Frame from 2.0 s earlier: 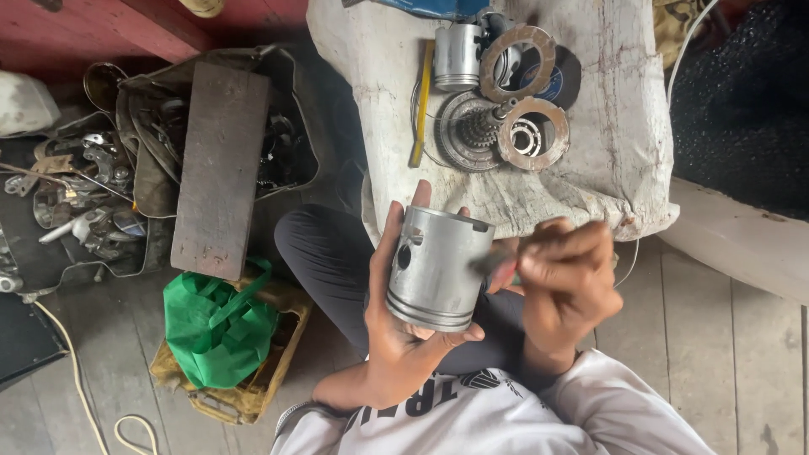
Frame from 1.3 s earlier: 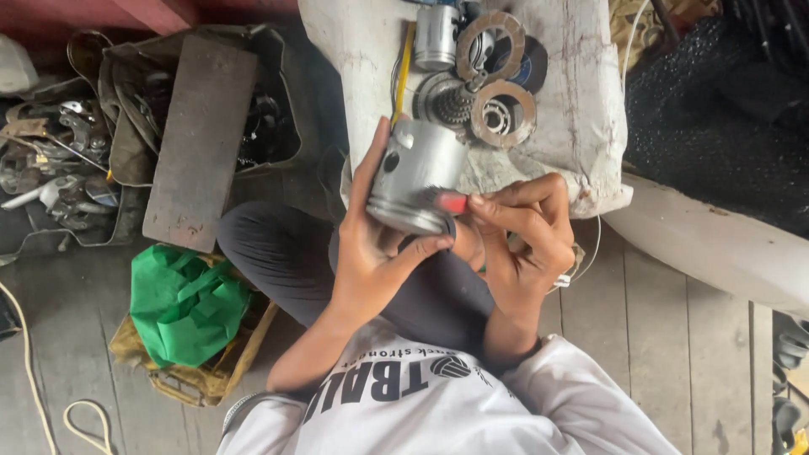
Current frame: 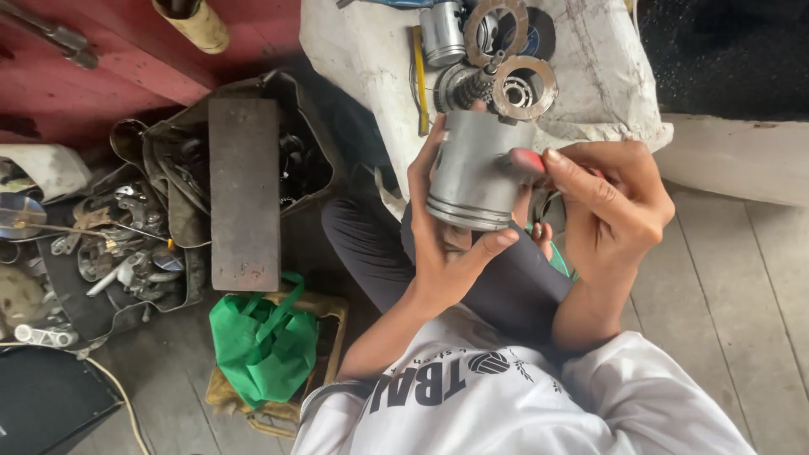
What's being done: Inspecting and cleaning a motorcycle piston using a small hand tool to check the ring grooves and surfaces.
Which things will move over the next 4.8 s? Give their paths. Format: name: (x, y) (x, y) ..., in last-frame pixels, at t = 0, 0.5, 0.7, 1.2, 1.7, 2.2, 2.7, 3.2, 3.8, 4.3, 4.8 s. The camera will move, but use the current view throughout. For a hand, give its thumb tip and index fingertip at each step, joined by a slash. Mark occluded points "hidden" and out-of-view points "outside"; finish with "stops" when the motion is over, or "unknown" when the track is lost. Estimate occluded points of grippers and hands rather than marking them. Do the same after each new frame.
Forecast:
large silver piston: (479, 169) (503, 173) (502, 157) (475, 151) (465, 168) (460, 169) (464, 170) (467, 179) (515, 192) (506, 166) (498, 166)
small red-handled wire brush: (544, 164) (551, 184) (563, 178) (542, 150) (531, 172) (511, 203) (537, 156) (542, 150) (566, 173) (569, 140) (561, 136)
left hand: (509, 234)/(448, 135) (550, 235)/(461, 137) (554, 212)/(458, 123) (518, 184)/(439, 121) (510, 200)/(436, 133) (518, 201)/(436, 134) (509, 194)/(433, 137) (512, 204)/(433, 145) (541, 209)/(488, 152) (529, 368)/(475, 347) (576, 319)/(582, 448)
right hand: (578, 154)/(551, 162) (550, 198)/(552, 176) (551, 176)/(564, 175) (555, 146)/(550, 147) (547, 166)/(536, 169) (528, 194)/(515, 201) (552, 145)/(535, 150) (557, 143)/(543, 148) (495, 256)/(528, 134) (482, 222)/(531, 116) (472, 219)/(525, 114)

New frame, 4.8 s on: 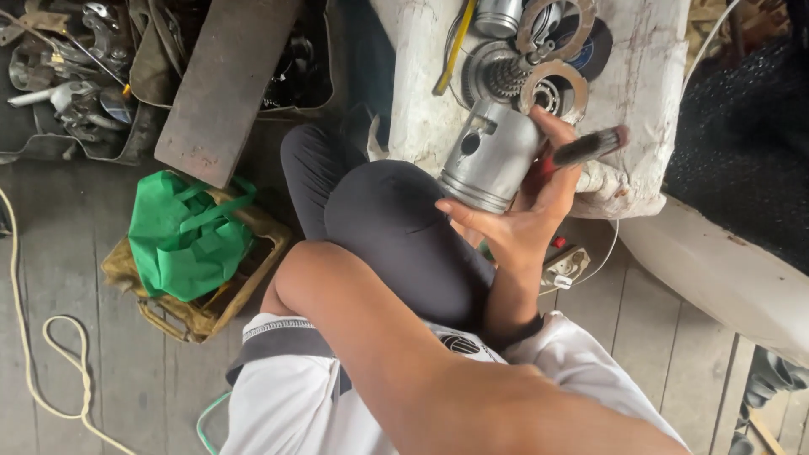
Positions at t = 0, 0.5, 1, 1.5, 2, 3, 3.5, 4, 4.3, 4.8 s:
large silver piston: (489, 158) (484, 158) (480, 157) (508, 169) (517, 143) (459, 138) (449, 137) (449, 140) stops
small red-handled wire brush: (564, 155) (562, 154) (562, 151) (602, 175) (586, 158) (532, 156) (534, 147) (513, 168) (514, 164) (537, 139)
left hand: (481, 326)/outside (384, 21)/(381, 59) (368, 231)/(397, 342) (404, 190)/(386, 144) (510, 162)/(513, 75) (501, 183)/(439, 61) (487, 177)/(429, 64) (490, 183)/(430, 66) stops
right hand: (439, 200)/(540, 116) (441, 204)/(531, 116) (437, 201)/(528, 115) (466, 214)/(566, 130) (534, 222)/(577, 108) (536, 152)/(533, 136) (536, 146)/(526, 131) (529, 162)/(509, 153) (532, 155)/(516, 147) (542, 141)/(538, 124)

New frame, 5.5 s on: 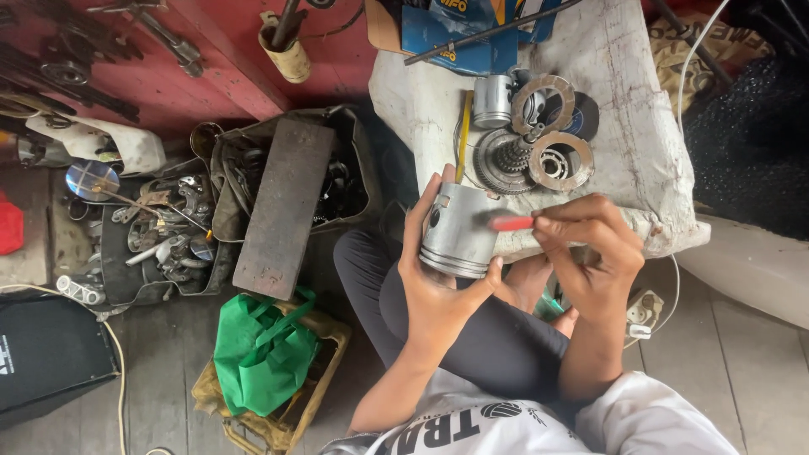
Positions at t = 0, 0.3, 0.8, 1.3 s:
small red-handled wire brush: (533, 222) (512, 259) (511, 262) (507, 271)
right hand: (540, 225)/(544, 229) (529, 249)/(527, 256) (529, 254)/(523, 264) (527, 263)/(523, 272)

